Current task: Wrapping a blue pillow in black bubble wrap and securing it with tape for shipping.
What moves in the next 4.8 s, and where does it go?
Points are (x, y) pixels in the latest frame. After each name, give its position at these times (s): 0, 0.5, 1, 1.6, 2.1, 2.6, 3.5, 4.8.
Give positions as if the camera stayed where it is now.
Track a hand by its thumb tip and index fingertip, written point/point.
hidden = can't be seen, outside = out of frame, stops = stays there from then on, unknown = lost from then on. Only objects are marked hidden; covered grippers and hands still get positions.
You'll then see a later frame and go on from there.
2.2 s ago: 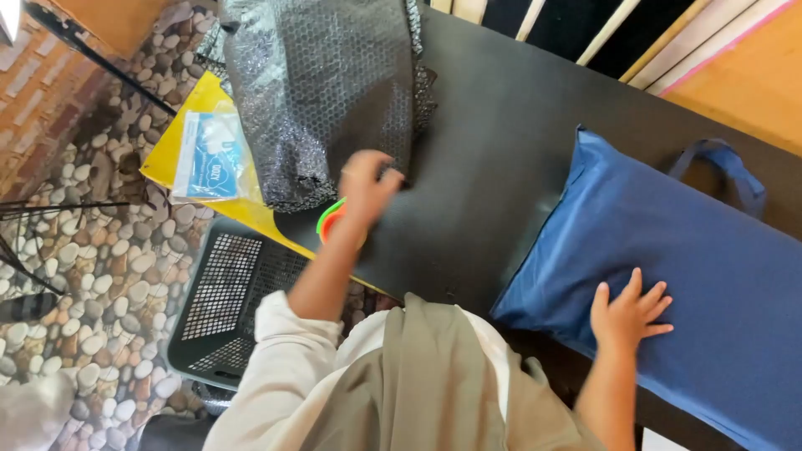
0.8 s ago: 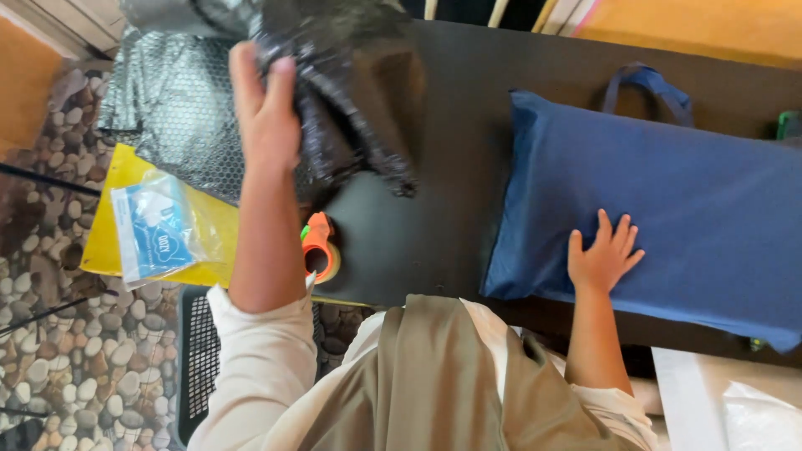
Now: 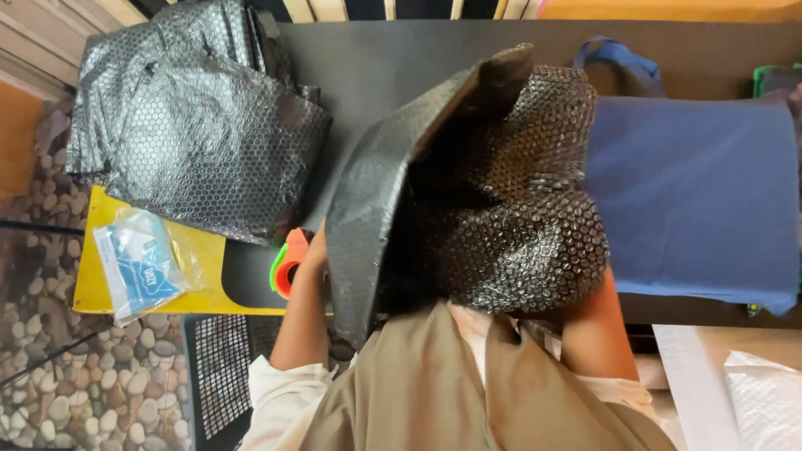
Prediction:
blue pillow in tote bag: (683, 200) (683, 200) (683, 200) (683, 200) (683, 200) (683, 200) (681, 181) (691, 190)
black bubble wrap sheet: (464, 194) (455, 200) (446, 192) (399, 150) (380, 150) (274, 129) (307, 150) (382, 193)
left hand: (355, 213)/(340, 190) (307, 263)/(292, 234) (417, 229)/(436, 200) (228, 118)/(200, 102) (281, 152)/(266, 144) outside (451, 256)/(450, 212) (521, 216)/(478, 200)
right hand: (567, 216)/(581, 194) (640, 212)/(587, 192) (552, 217)/(546, 186) (583, 217)/(596, 184) (480, 229)/(498, 189) (454, 194)/(455, 192) (586, 213)/(600, 235) (787, 215)/outside

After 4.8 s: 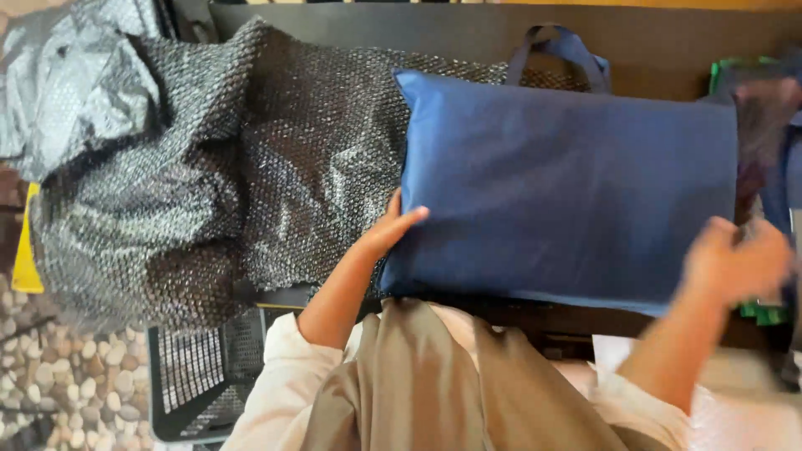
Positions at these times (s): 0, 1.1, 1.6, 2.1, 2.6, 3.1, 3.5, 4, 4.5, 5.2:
blue pillow in tote bag: (564, 194) (318, 171) (339, 163) (479, 181) (515, 195) (517, 196) (519, 179) (516, 190) (511, 192) (466, 181)
black bubble wrap sheet: (282, 182) (282, 182) (533, 186) (728, 205) (734, 213) (318, 194) (277, 186) (199, 150) (163, 144) (163, 144)
left hand: (424, 211)/(398, 192) (202, 202)/(174, 191) (209, 188)/(195, 183) (319, 185)/(314, 186) (353, 190)/(353, 189) (289, 190)/(282, 190) (173, 132)/(179, 137) (115, 82)/(99, 75) (347, 216)/(330, 186) (314, 220)/(304, 198)
right hand: (715, 223)/(750, 226) (476, 203)/(480, 215) (590, 208)/(602, 214) (782, 197)/outside (637, 206)/(687, 197) (353, 253)/(350, 234) (376, 234)/(397, 228) (341, 232)/(358, 232) (626, 207)/(663, 196) (625, 251)/(637, 261)

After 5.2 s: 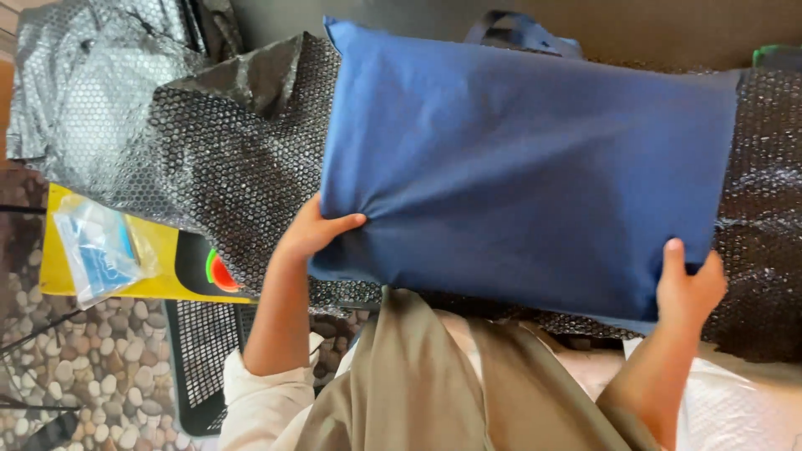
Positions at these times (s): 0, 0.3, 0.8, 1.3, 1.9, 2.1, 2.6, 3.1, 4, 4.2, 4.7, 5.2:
blue pillow in tote bag: (524, 175) (464, 195) (513, 192) (513, 192) (513, 192) (513, 192) (513, 192) (513, 192) (513, 192) (513, 192) (536, 170) (563, 175)
black bubble wrap sheet: (257, 163) (257, 163) (149, 177) (32, 191) (294, 169) (294, 176) (280, 196) (265, 206) (371, 178) (428, 170) (558, 177) (602, 187)
left hand: (363, 219)/(347, 195) (308, 209)/(293, 194) (247, 225)/(232, 231) (252, 264)/(252, 243) (355, 312)/(368, 292) (375, 316)/(393, 294) (326, 266)/(297, 222) (337, 262)/(307, 217) (414, 282)/(423, 224) (415, 297)/(437, 230) (421, 275)/(432, 215) (445, 270)/(458, 220)
right hand: (674, 242)/(684, 251) (600, 240)/(616, 250) (350, 179)/(354, 152) (243, 60)/(249, 63) (435, 72)/(435, 59) (378, 121)/(381, 91) (399, 280)/(389, 215) (438, 280)/(405, 235) (481, 266)/(503, 232) (596, 241)/(630, 242) (606, 205)/(604, 212) (613, 212)/(603, 219)

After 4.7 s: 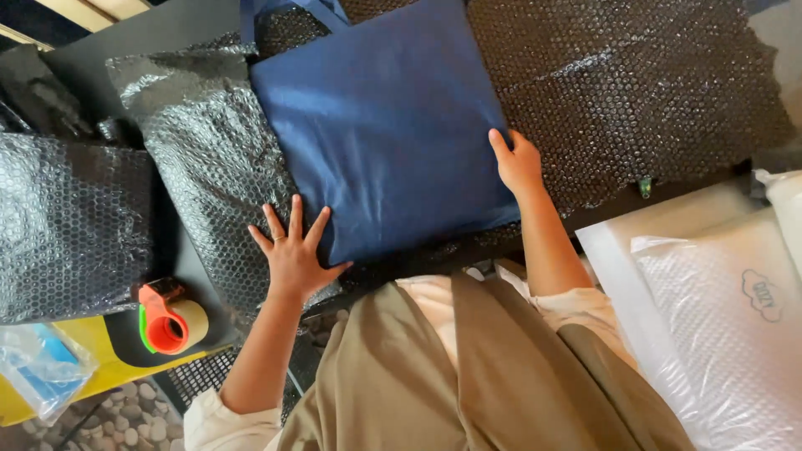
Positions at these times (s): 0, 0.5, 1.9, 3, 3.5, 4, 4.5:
blue pillow in tote bag: (382, 132) (393, 130) (242, 77) stops
black bubble wrap sheet: (219, 175) (220, 181) (597, 88) (336, 156) (344, 156) (343, 153) (344, 148)
left hand: (344, 271)/(326, 210) (366, 256)/(352, 206) (364, 250)/(340, 205) (321, 215)/(293, 213) (334, 223)/(301, 213) (335, 249)/(332, 240) (347, 259)/(347, 228)
right hand: (492, 132)/(498, 139) (498, 138)/(501, 146) (626, 101)/(660, 101) (500, 198)/(520, 185) (515, 226)/(527, 210) (456, 35)/(460, 20) (471, 61)/(482, 32)

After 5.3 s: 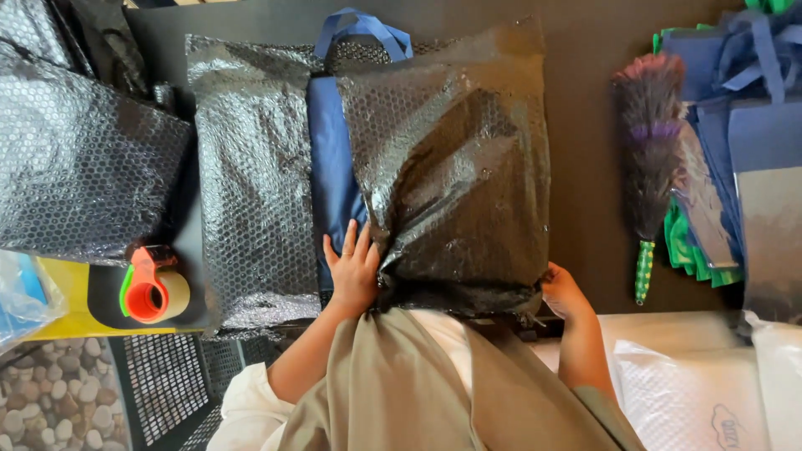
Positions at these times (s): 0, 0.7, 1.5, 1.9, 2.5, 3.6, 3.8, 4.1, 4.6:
black bubble wrap sheet: (395, 182) (379, 186) (328, 177) (311, 185) (312, 206) (301, 178) (292, 181) (315, 195) (317, 216)
left hand: (374, 249)/(379, 242) (351, 274)/(348, 237) (321, 250)/(324, 208) (308, 234)/(307, 198) (323, 235)/(316, 208) (323, 239)/(317, 209) (322, 241)/(317, 211) (321, 266)/(316, 212) (310, 291)/(333, 257)
right hand: (517, 284)/(520, 270) (535, 249)/(529, 224) (309, 218)/(324, 216) (314, 220)/(321, 214) (288, 152)/(310, 125) (286, 100)/(288, 90) (301, 252)/(311, 234) (336, 297)/(335, 281) (300, 306)/(300, 298)

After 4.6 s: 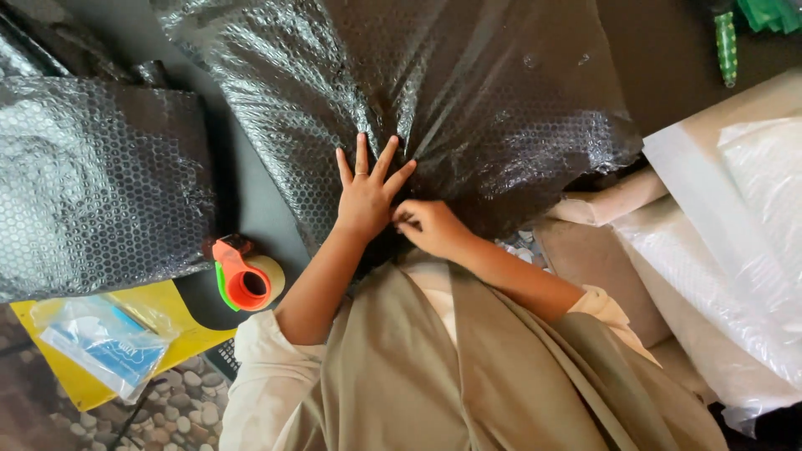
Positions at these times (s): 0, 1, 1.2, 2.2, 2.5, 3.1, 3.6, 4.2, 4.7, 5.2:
orange tape dispenser: (248, 277) (248, 277) (248, 277) (248, 273) (349, 294) (399, 317) (413, 308) (420, 298) (425, 297) (413, 259)
left hand: (401, 212)/(414, 163) (398, 202)/(409, 160) (398, 207)/(406, 165) (288, 283)/(219, 280) (379, 352)/(304, 272) (422, 358)/(371, 263) (430, 349)/(381, 254) (438, 347)/(389, 248) (436, 348)/(406, 284) (421, 287)/(407, 277)
right hand: (404, 225)/(400, 217) (455, 211)/(449, 193) (455, 210)/(446, 206) (418, 241)/(401, 233) (419, 214)/(393, 198) (424, 269)/(406, 275) (441, 255)/(424, 267) (440, 240)/(440, 238) (479, 256)/(488, 249) (459, 226)/(463, 224)

